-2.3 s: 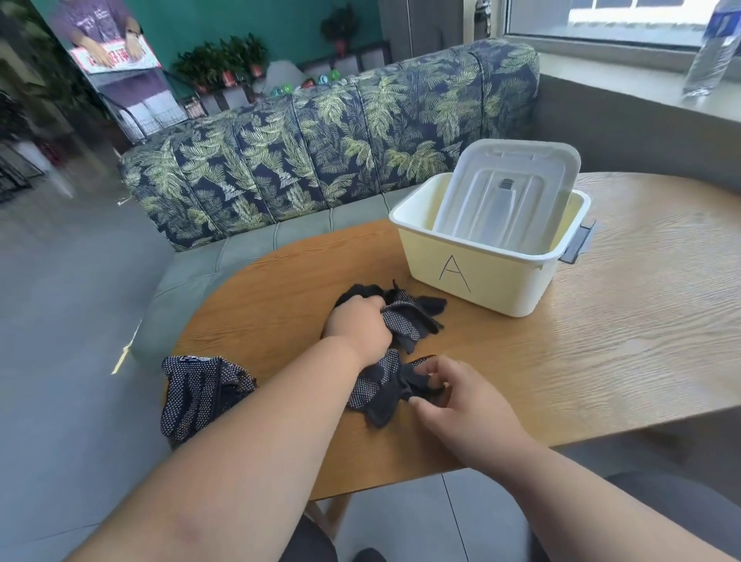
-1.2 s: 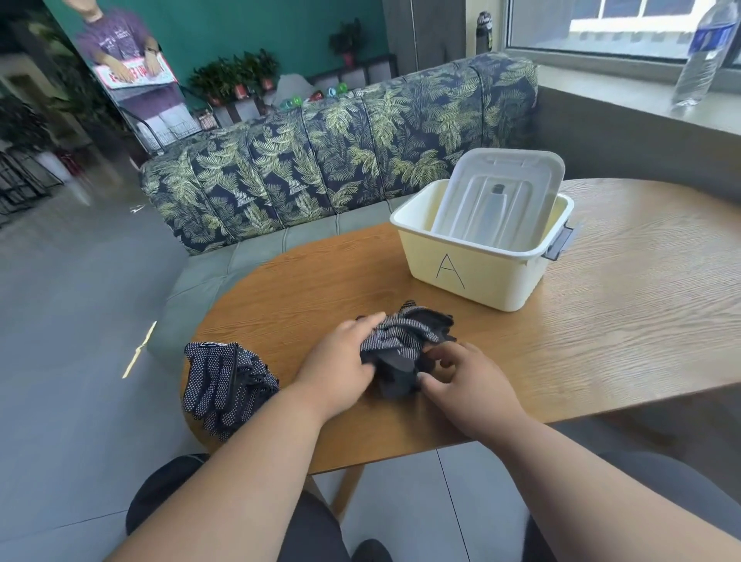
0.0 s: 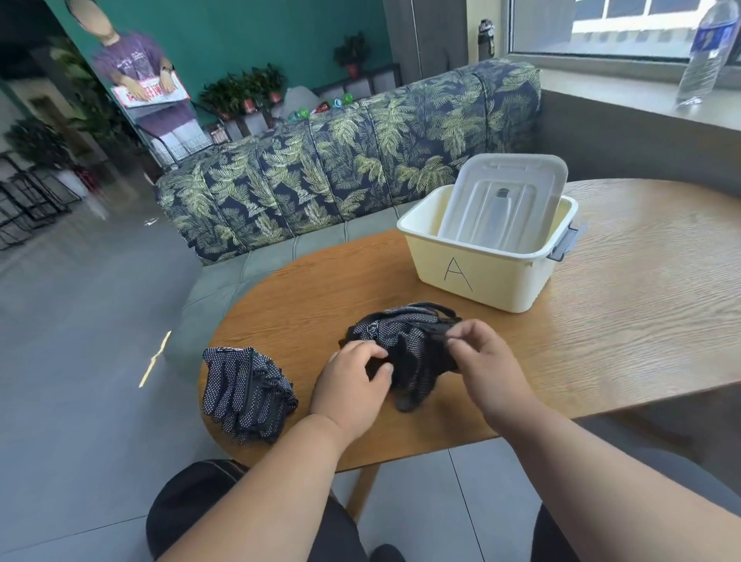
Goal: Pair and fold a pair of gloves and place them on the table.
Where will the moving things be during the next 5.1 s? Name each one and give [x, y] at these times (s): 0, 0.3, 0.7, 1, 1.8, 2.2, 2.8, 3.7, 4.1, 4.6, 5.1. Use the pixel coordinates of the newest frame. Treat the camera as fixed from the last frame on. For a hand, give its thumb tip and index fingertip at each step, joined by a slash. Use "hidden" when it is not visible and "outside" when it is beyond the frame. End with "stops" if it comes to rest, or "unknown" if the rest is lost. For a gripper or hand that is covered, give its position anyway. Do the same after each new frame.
black glove with white grip dots: hidden [394, 389] [391, 392] [412, 378] [352, 394] [347, 392] [351, 395] [416, 383] [417, 389] [368, 402] [413, 378]
black glove with white grip dots: [417, 357] [433, 355] [438, 363] [459, 375] [420, 367] [435, 375] [438, 392] [433, 385] [433, 386] [356, 399] [406, 417]
left hand: [386, 362]/[388, 353] [402, 392]/[381, 358] [395, 402]/[385, 362] [389, 394]/[386, 377] [333, 353]/[339, 359] [312, 373]/[333, 342] [310, 377]/[334, 376] [420, 369]/[414, 351] [427, 377]/[394, 339] [264, 352]/[280, 326] [362, 395]/[369, 378]
right hand: [450, 344]/[449, 346] [469, 331]/[482, 335] [471, 334]/[480, 331] [493, 332]/[499, 321] [450, 327]/[461, 337] [466, 336]/[464, 337] [451, 353]/[455, 353] [434, 371]/[408, 360] [422, 368]/[427, 357] [374, 361]/[376, 351] [457, 379]/[451, 359]

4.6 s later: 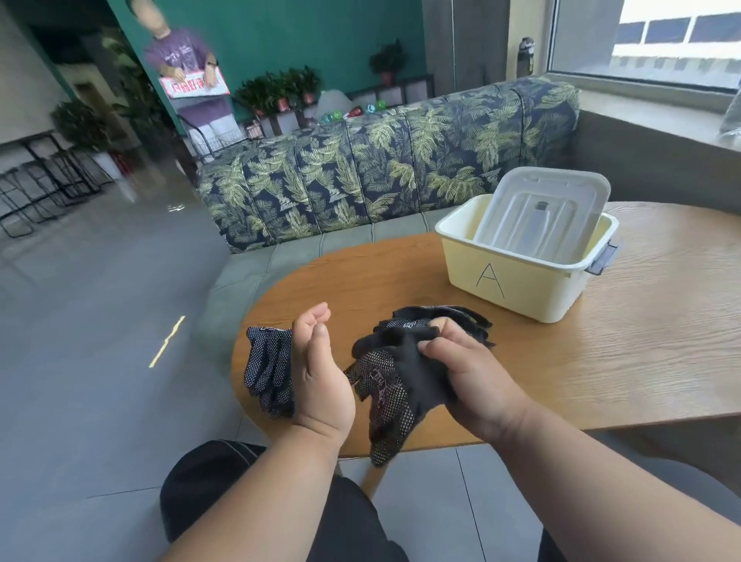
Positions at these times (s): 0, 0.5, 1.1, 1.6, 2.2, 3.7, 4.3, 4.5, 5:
black glove with white grip dots: [408, 388] [445, 373] [443, 374] [443, 374] [464, 402] [488, 384] stops
black glove with white grip dots: [396, 385] [440, 408] [437, 406] [448, 402] [511, 336] [563, 314] stops
black glove with white grip dots: [426, 337] [426, 337] [426, 337] [426, 337] [426, 337] [430, 340] [420, 339] [394, 323] [476, 354]
left hand: [315, 331]/[329, 309] [398, 384]/[404, 369] [407, 412]/[402, 383] [449, 464]/[437, 398] [432, 429]/[431, 389] [398, 359]/[395, 337] [369, 320]/[368, 312] [366, 304]/[365, 296] [450, 406]/[467, 390]
right hand: [417, 350]/[420, 341] [488, 379]/[483, 359] [473, 393]/[481, 375] [478, 392]/[484, 389] [511, 330]/[507, 318] [473, 399]/[475, 383] [475, 399]/[475, 379] [480, 375]/[483, 374] [509, 358]/[496, 350]

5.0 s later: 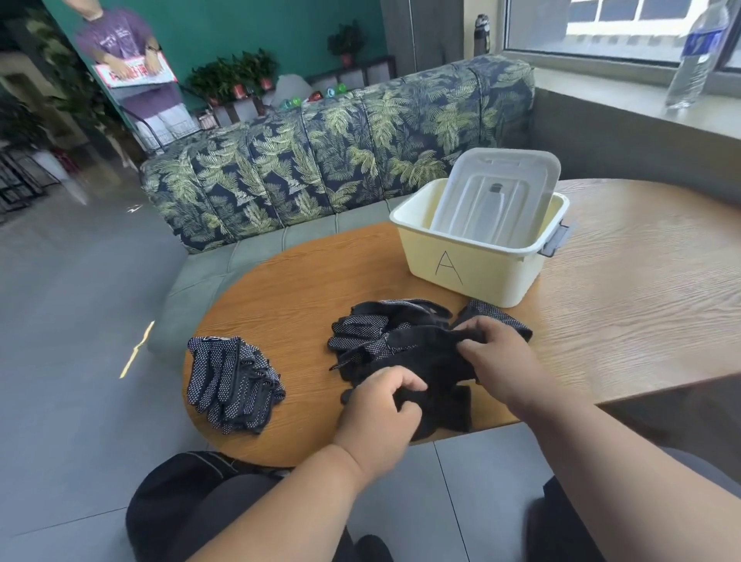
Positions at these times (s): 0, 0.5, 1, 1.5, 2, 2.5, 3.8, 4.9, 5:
black glove with white grip dots: [423, 353] [484, 341] [513, 333] [505, 336] stops
black glove with white grip dots: [373, 345] [373, 345] [373, 345] [366, 340] [355, 339] [337, 369] [406, 401] [416, 402] [415, 403]
left hand: [407, 405]/[424, 387] [401, 409]/[398, 378] [368, 380]/[360, 356] [346, 354]/[330, 317] [325, 326]/[328, 305] [308, 339]/[309, 323] [406, 427]/[394, 378] [407, 414]/[406, 385] [401, 388]/[400, 377]
right hand: [466, 349]/[453, 342] [524, 317]/[529, 293] [469, 353]/[458, 333] [459, 350]/[453, 334] [425, 350]/[425, 362] [390, 374]/[401, 378] [447, 383]/[452, 380] [444, 376]/[457, 380] [446, 379]/[451, 377]

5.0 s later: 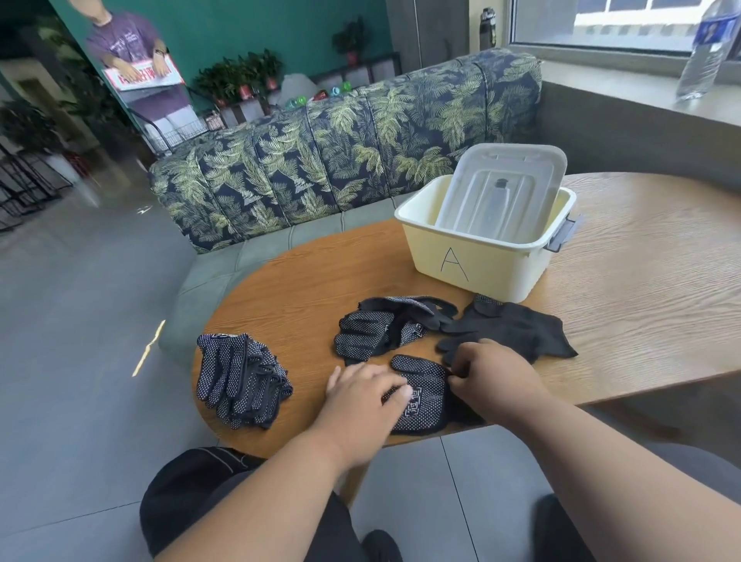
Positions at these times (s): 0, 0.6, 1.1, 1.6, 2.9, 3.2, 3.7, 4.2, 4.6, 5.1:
black glove with white grip dots: [419, 397] [420, 401] [422, 403] [427, 411] [400, 399] stops
left hand: [407, 384]/[406, 372] [413, 359]/[406, 361] [426, 379]/[415, 367] [447, 397]/[429, 383] [393, 419]/[368, 432] [387, 421]/[381, 408] [378, 413]/[373, 409] [379, 428]/[361, 414] [381, 452]/[384, 416] [390, 412]/[390, 405]
right hand: [452, 375]/[457, 373] [446, 376]/[425, 370] [448, 367]/[432, 372] [433, 371]/[444, 374] [396, 412]/[436, 379] stops

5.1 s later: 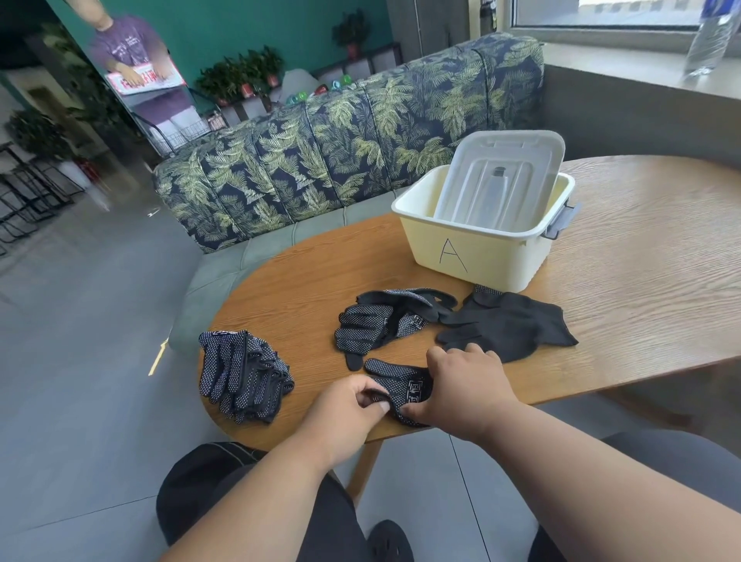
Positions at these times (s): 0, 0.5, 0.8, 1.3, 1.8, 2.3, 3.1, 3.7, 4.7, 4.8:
black glove with white grip dots: hidden hidden hidden hidden hidden [391, 381] [388, 385] [394, 387] [315, 330] [315, 328]
black glove with white grip dots: [403, 389] [406, 391] [409, 391] [416, 390] [414, 381] [394, 379] [388, 383] [394, 387] [314, 328] [315, 325]
left hand: [389, 404]/[389, 397] [400, 398]/[377, 402] [399, 394]/[390, 391] [434, 409]/[420, 376] [427, 404]/[422, 391] [404, 384]/[381, 357] [397, 397]/[393, 384] [387, 384]/[392, 366] [326, 339]/[306, 322] [331, 337]/[307, 322]
right hand: [397, 404]/[435, 372] [418, 378]/[438, 375] [428, 374]/[443, 354] [429, 378]/[447, 370] [420, 360]/[423, 358] [425, 379]/[415, 370] [400, 380]/[409, 375] [397, 370]/[398, 367] [397, 377]/[406, 376] [397, 377]/[407, 376]

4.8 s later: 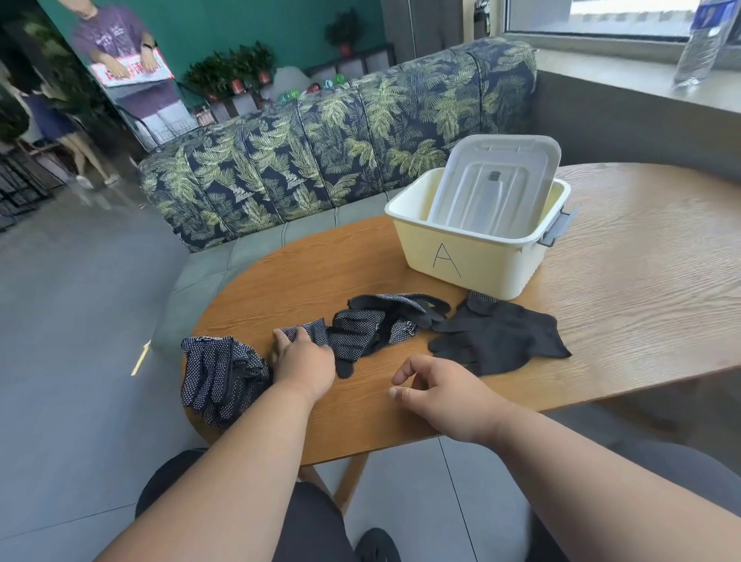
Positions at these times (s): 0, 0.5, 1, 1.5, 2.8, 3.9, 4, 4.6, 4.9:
black glove with white grip dots: [361, 329] [365, 332] [384, 361] [392, 373] [384, 375] [416, 382] [414, 388] [366, 390] [361, 393]
left hand: [321, 344]/[296, 327] [361, 356]/[360, 344] [389, 380]/[380, 392] [371, 355]/[368, 361] [363, 351]/[368, 359] [379, 362]/[380, 348] [382, 361]/[389, 357] [340, 348]/[349, 344] [339, 352]/[352, 311]
right hand: [390, 386]/[400, 385] [390, 387]/[399, 386] [393, 391]/[394, 341] [397, 363]/[401, 368] [415, 377]/[404, 374] [421, 322]/[394, 346] [417, 327]/[390, 350] [405, 361]/[409, 368] [394, 376]/[399, 363]

